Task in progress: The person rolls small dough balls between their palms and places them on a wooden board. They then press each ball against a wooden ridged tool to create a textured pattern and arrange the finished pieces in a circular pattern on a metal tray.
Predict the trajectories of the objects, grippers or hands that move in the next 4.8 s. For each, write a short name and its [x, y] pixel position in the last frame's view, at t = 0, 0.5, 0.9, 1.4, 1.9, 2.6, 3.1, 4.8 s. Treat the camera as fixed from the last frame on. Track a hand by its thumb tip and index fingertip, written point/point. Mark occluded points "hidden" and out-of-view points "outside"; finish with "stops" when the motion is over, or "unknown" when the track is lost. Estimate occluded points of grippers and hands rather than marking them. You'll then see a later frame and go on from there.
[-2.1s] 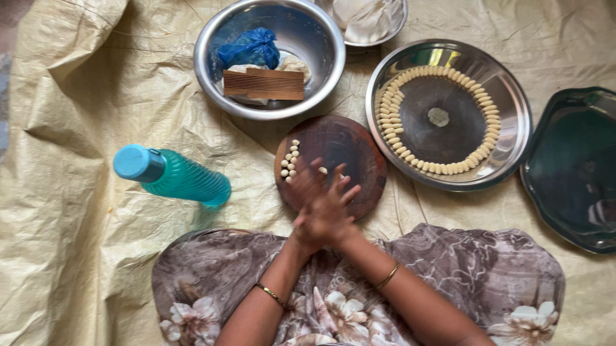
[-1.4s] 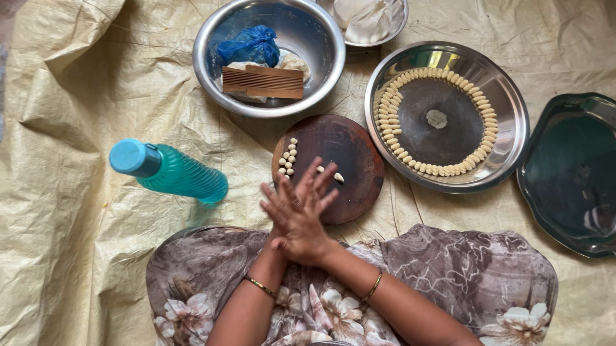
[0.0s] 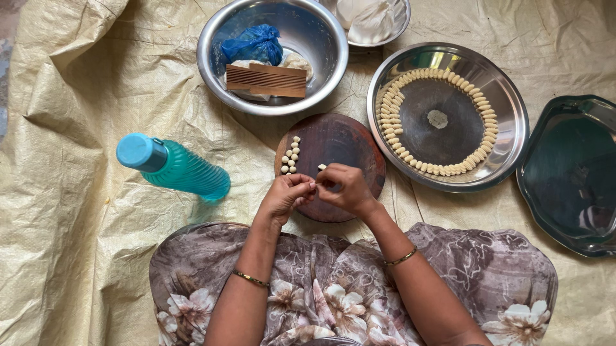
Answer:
small dough ball: hidden [298, 170] [287, 174] stops
left hand: [313, 184]/[313, 184] [302, 172]/[300, 170] [292, 174]/[287, 177] [274, 164]/[273, 159] [268, 168]/[267, 158] [318, 176]/[325, 166] [323, 174]/[327, 168] [299, 180]/[328, 159]
right hand: [320, 181]/[318, 181] [342, 165]/[342, 162] [341, 166]/[343, 164] [342, 165]/[343, 162] [340, 167]/[340, 163] [347, 151]/[345, 151] [343, 162]/[343, 159] [311, 192]/[304, 163]

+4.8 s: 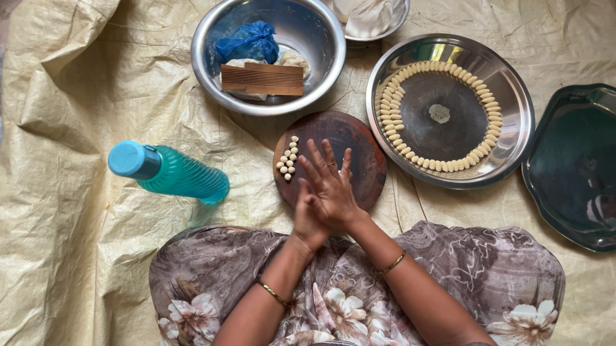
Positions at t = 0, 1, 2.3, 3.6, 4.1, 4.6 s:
small dough piece: [339, 175] [339, 175] [339, 175] [311, 174] stops
left hand: [295, 182]/[326, 160] [281, 172]/[319, 152] [307, 182]/[310, 176] [306, 171]/[305, 168] [309, 173]/[313, 170] [310, 172]/[314, 170]
right hand: [310, 193]/[301, 164] [285, 221]/[273, 177] [347, 160]/[345, 154] [313, 178]/[314, 171] [315, 174]/[315, 172] [320, 173]/[321, 167]

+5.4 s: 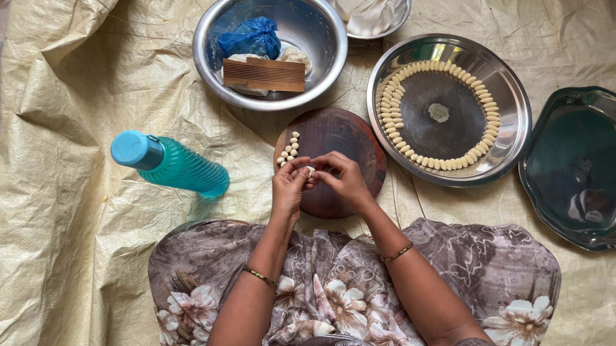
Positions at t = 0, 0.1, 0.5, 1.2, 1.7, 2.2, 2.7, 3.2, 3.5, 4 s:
small dough piece: [310, 172] [310, 171] [311, 168] [310, 172] [304, 166] [300, 166] [290, 161] [331, 195] hidden hidden
left hand: [308, 168]/[309, 159] [308, 169]/[310, 160] [310, 168]/[313, 161] [310, 173]/[311, 170] [298, 162]/[303, 161] [294, 159]/[300, 163] [285, 151]/[294, 156] [329, 180]/[337, 186] [305, 180]/[333, 166] [306, 182]/[335, 157]
right hand: [316, 173]/[314, 163] [314, 177]/[312, 164] [313, 175]/[313, 161] [316, 173]/[314, 169] [348, 160]/[348, 155] [346, 167]/[342, 165] [348, 148]/[347, 140] [336, 154]/[328, 149] [302, 208]/[295, 169] [288, 216]/[285, 188]

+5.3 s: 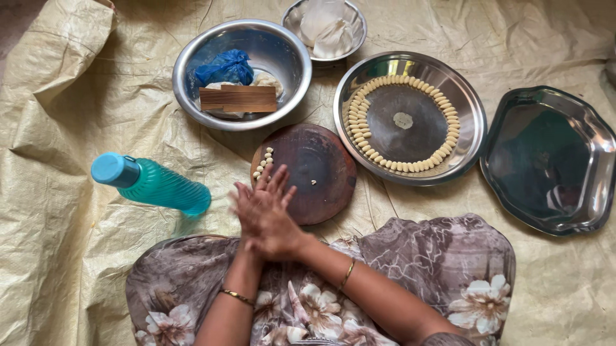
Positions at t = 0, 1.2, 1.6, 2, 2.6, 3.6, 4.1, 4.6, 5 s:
small dough piece: hidden hidden [266, 178] [248, 176] [246, 176] [241, 168] [252, 157] hidden hidden
left hand: [241, 183]/[273, 164] [283, 190]/[282, 189] [264, 178]/[264, 171] [244, 170]/[244, 169] [240, 167]/[250, 172] [239, 166]/[244, 168] [253, 160]/[252, 152] [249, 161]/[254, 144] [250, 162]/[253, 145]
right hand: [250, 231]/[238, 193] [296, 184]/[296, 181] [311, 179]/[310, 175] [310, 178]/[308, 177] [309, 176]/[311, 176] [278, 179]/[279, 177] [272, 182]/[274, 180] stops

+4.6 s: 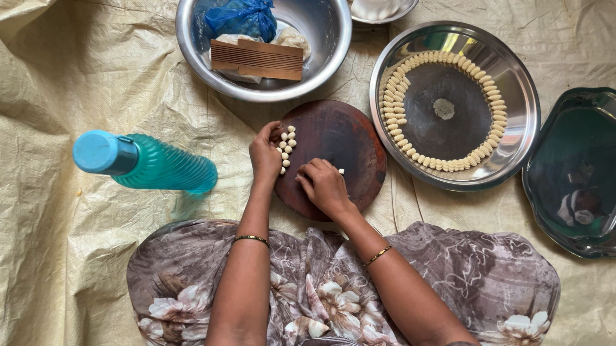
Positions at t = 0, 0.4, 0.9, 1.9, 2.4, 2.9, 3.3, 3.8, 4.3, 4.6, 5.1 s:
cluster of small dough balls: [287, 148] [287, 148] [287, 148] [291, 150] [298, 139] [297, 141] stops
left hand: [270, 143]/[278, 123] [271, 144]/[276, 124] [273, 146]/[277, 126] [293, 178]/[282, 133] [293, 158]/[288, 123] [289, 166]/[279, 128] [281, 153]/[283, 122] [282, 156]/[278, 125] [275, 151]/[277, 123] stops
right hand: [299, 179]/[302, 173] [301, 177]/[302, 169] [300, 163]/[299, 148] [295, 178]/[297, 122] [301, 162]/[297, 120] [306, 163]/[306, 112] [310, 158]/[312, 118] [314, 157]/[316, 123] [347, 161]/[345, 149] [349, 180]/[346, 162] [346, 183]/[344, 167]

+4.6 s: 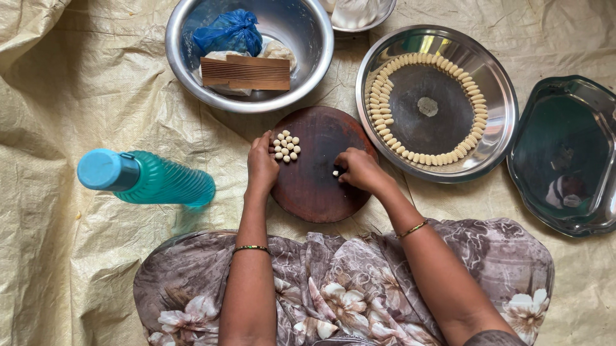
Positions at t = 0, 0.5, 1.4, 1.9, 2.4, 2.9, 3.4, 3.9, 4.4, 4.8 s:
wooden ridged tool: [245, 73] [245, 73] [245, 73] [257, 80] [225, 60] stops
clear plastic bag of dough: [278, 53] [278, 53] [278, 53] [278, 53] [278, 53] [286, 75] [314, 45] [377, 180] [363, 199] [368, 200]
left hand: [269, 155]/[270, 131] [267, 154]/[266, 130] [273, 109]/[270, 99] [264, 81]/[268, 61] [277, 74]/[282, 73] [300, 89]/[298, 89] [301, 11]/[301, 14] [375, 126]/[373, 125] [362, 160]/[361, 162] [357, 199]/[335, 176]
right hand: [342, 181]/[338, 163] [340, 183]/[336, 168] [313, 159]/[323, 157] [317, 165]/[320, 159] [330, 156]/[325, 151] [327, 149]/[321, 151] [336, 144]/[330, 143] [399, 167]/[395, 156] [373, 224]/[368, 217] [368, 237]/[360, 222]

